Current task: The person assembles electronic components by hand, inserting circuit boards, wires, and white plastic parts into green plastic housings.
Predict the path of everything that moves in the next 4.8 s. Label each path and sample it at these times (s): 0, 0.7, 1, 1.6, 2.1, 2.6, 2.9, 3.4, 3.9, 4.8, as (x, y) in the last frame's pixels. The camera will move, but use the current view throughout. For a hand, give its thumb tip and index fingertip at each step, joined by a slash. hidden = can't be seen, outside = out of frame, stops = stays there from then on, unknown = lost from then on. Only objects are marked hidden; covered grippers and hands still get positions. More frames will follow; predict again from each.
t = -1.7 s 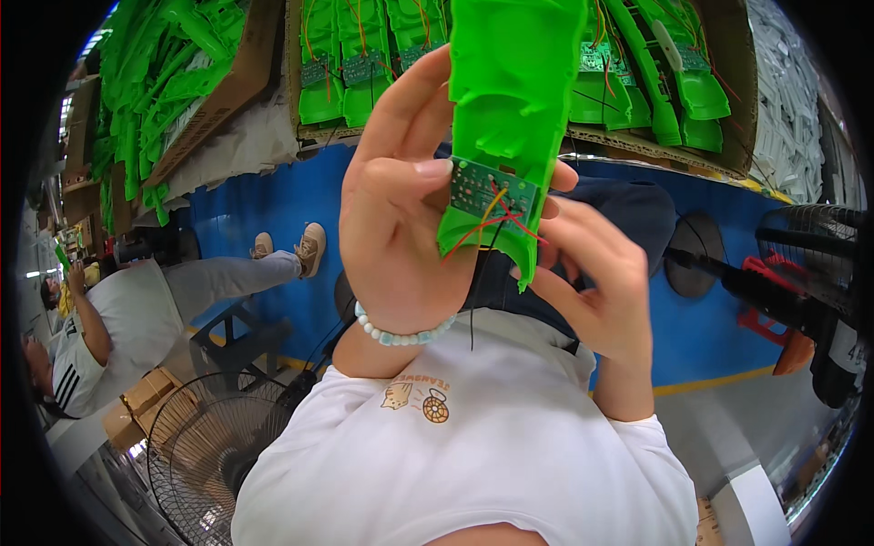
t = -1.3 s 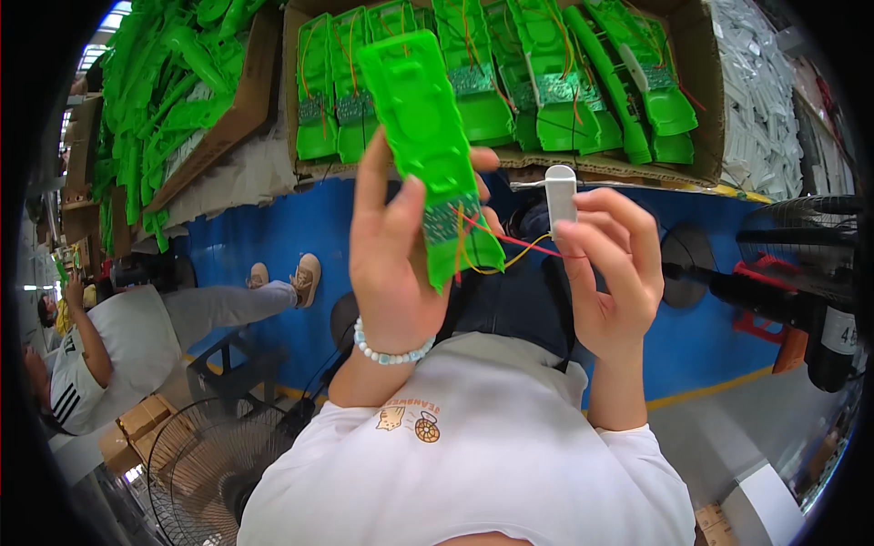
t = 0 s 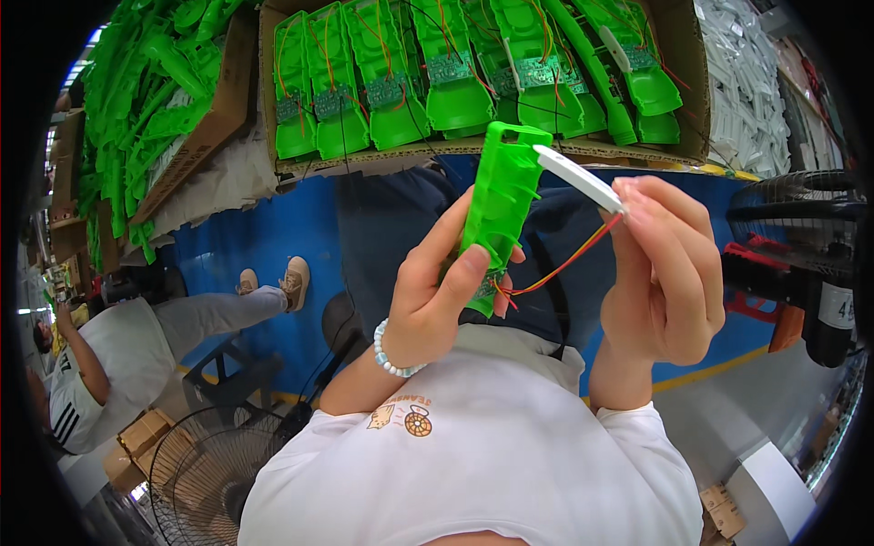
green plastic housing: (500, 212) (553, 275) (522, 242) (512, 227) (384, 209) (348, 229) (321, 238) (209, 264) (174, 274) (346, 140)
green circuit board with wires: (485, 284) (489, 348) (482, 317) (490, 295) (394, 286) (358, 271) (336, 274) (230, 281) (207, 292) hidden
white wired bar module: (580, 180) (595, 212) (551, 176) (526, 157) (378, 136) hidden hidden hidden hidden (299, 74)
white oval port cover: hidden hidden hidden hidden hidden hidden hidden (148, 147) (164, 245) (365, 196)
left hand: (482, 257)/(485, 186) (468, 288)/(545, 280) (465, 263)/(523, 255) (463, 262)/(484, 229) (374, 285)/(386, 197) (331, 265)/(363, 215) (310, 272)/(333, 221) (206, 288)/(203, 249) (158, 299)/(150, 239) (334, 173)/(307, 113)
right hand: (603, 208)/(626, 197) (572, 209)/(577, 173) (525, 221)/(517, 190) (506, 219)/(505, 174) (425, 239)/(393, 165) (173, 118)/(163, 120) (185, 125)/(183, 132) (139, 148)/(138, 141) (141, 232)/(127, 200) (388, 179)/(365, 145)

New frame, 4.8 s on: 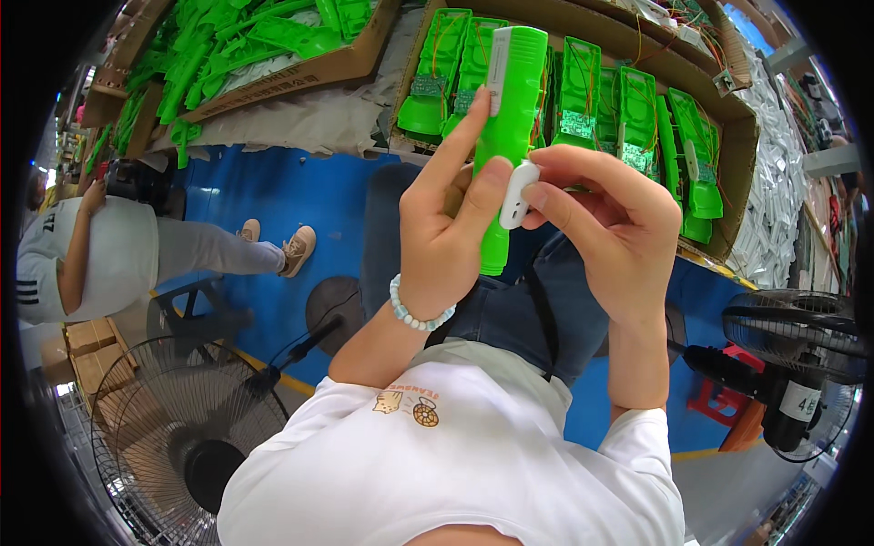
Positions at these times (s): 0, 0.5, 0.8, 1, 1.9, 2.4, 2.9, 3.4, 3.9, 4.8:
green plastic housing: (508, 143) (481, 144) (482, 146) (489, 149) (488, 126) (453, 126) (445, 146) (489, 115) (623, 102) (645, 103)
green circuit board with wires: hidden hidden hidden hidden (500, 175) (501, 197) (504, 218) (535, 198) (574, 179) (621, 157)
white wired bar module: (497, 71) (456, 81) (450, 86) (455, 97) hidden hidden hidden hidden hidden hidden
white oval port cover: (518, 195) (505, 201) (509, 209) (517, 219) (472, 167) (464, 203) (467, 237) (500, 205) (584, 219) (608, 152)
left hand: (493, 164)/(476, 102) (460, 168)/(443, 108) (463, 179)/(441, 114) (468, 194)/(442, 122) (458, 136)/(481, 90) (420, 157)/(478, 84) (415, 180)/(455, 69) (504, 187)/(503, 84) (544, 203)/(526, 110) (476, 207)/(493, 180)
right hand: (543, 191)/(537, 158) (526, 187)/(519, 161) (532, 195)/(527, 170) (543, 205)/(537, 180) (550, 193)/(556, 159) (484, 236)/(526, 158) (489, 248)/(526, 187) (508, 231)/(543, 172) (591, 245)/(642, 188) (647, 75)/(633, 55)

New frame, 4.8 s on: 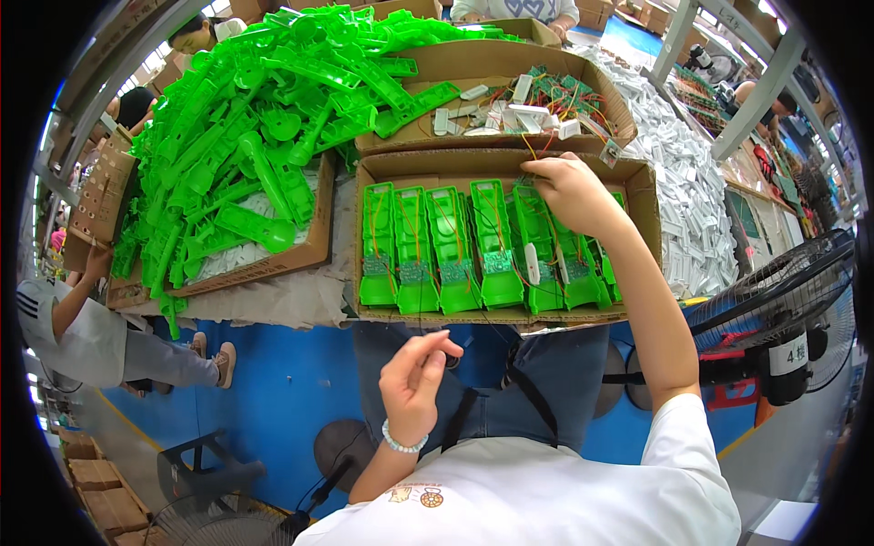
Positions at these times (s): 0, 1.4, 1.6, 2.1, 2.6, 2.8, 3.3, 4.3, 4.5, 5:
green circuit board with wires: hidden (507, 313) (506, 314) (502, 297) (529, 320) (510, 335) (495, 348) (441, 341) (444, 344) (450, 351)
white wired bar module: hidden (514, 390) (538, 337) (512, 341) (520, 346) (507, 356) (518, 360) (459, 380) (478, 369) (483, 377)
green plastic housing: (255, 228) (255, 228) (255, 228) (255, 228) (257, 226) (260, 219) (240, 222) (430, 286) (434, 287) (443, 292)
left hand: (437, 356)/(443, 332) (495, 330)/(494, 292) (494, 328)/(492, 289) (487, 312)/(483, 281) (244, 227)/(222, 215) (263, 219)/(217, 202) (239, 242)/(186, 225) (411, 333)/(390, 274) (420, 347)/(394, 282) (426, 349)/(404, 284)
right hand: (543, 181)/(528, 166) (533, 305)/(522, 294) (530, 302)/(520, 295) (525, 299)/(513, 288) (548, 319)/(542, 305) (533, 330)/(525, 320) (520, 340)/(517, 333) (464, 331)/(463, 322) (465, 337)/(466, 329) (471, 344)/(472, 335)

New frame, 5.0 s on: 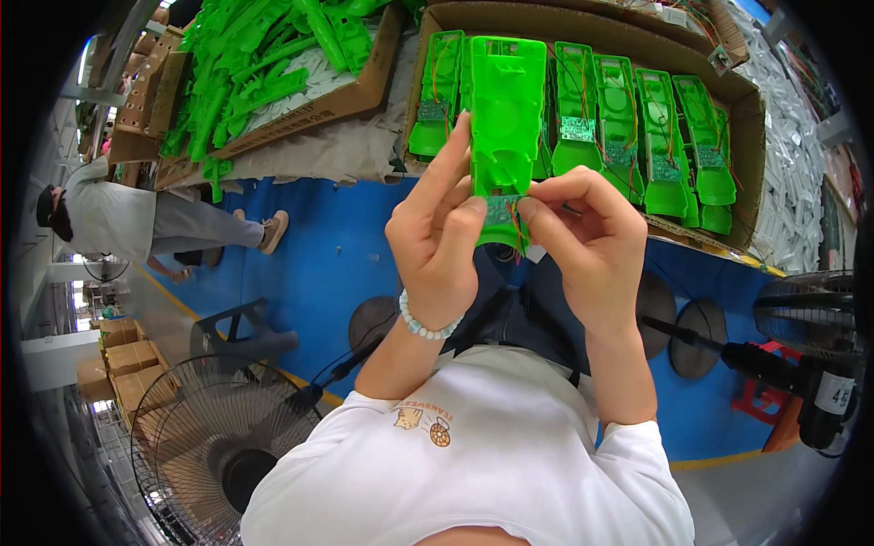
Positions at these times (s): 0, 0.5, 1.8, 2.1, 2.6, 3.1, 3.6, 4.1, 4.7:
green circuit board with wires: (501, 210) (503, 207) (467, 219) (523, 286) (540, 314) (517, 345) (518, 294) (467, 272) (410, 247)
white wired bar module: (535, 254) (525, 256) (513, 272) (622, 192) (591, 182) (592, 203) (589, 196) (587, 190) (380, 132)
green plastic housing: (505, 136) (509, 133) (424, 151) (541, 216) (573, 246) (571, 271) (544, 224) (560, 220) (348, 191)
left hand: (472, 202)/(457, 118) (474, 203)/(457, 122) (413, 164)/(448, 108) (514, 230)/(527, 172) (547, 269)/(566, 218) (513, 280)/(576, 292) (505, 241)/(542, 233) (541, 261)/(540, 261) (377, 218)/(424, 206)
right hand: (529, 208)/(533, 198) (528, 205)/(533, 194) (527, 274)/(520, 252) (638, 210)/(656, 185) (614, 218)/(627, 185) (578, 206)/(579, 179) (567, 244)/(545, 199) (555, 246)/(552, 206) (396, 198)/(375, 166)

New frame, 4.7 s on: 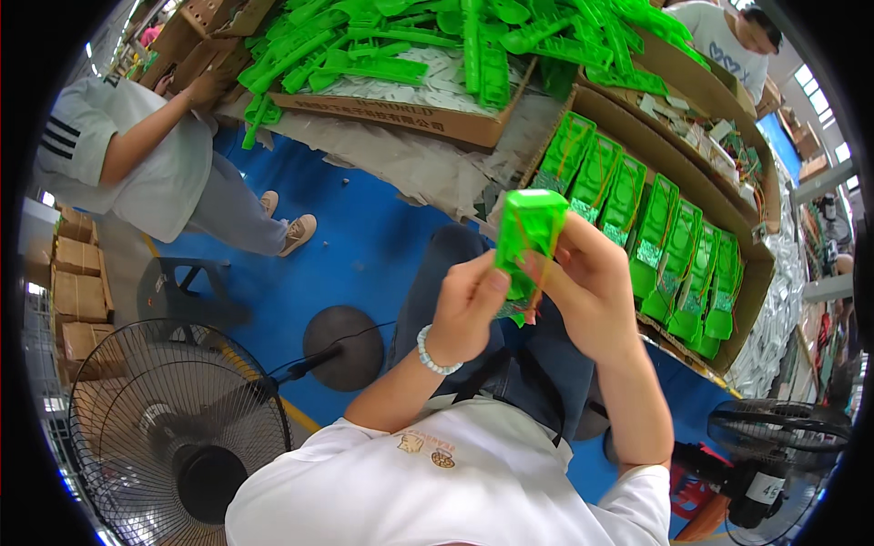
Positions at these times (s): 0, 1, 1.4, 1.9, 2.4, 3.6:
green circuit board with wires: (512, 308) (386, 265) (398, 257) (598, 309) (630, 322) hidden
white wired bar module: (534, 194) hidden hidden hidden hidden (604, 207)
green plastic housing: (526, 250) (364, 233) (379, 215) (601, 261) (646, 284) (600, 266)
white oval port cover: hidden hidden (463, 70) (621, 322) (644, 337) (606, 311)
left hand: (498, 272)/(529, 274) (332, 231)/(374, 203) (348, 207)/(400, 195) (607, 249)/(605, 212) (660, 290)/(639, 246) (586, 258)/(589, 224)
right hand: (529, 264)/(518, 223) (455, 88)/(451, 81) (480, 52)/(469, 49) (639, 325)/(654, 292) (658, 337)/(668, 313) (617, 305)/(636, 315)

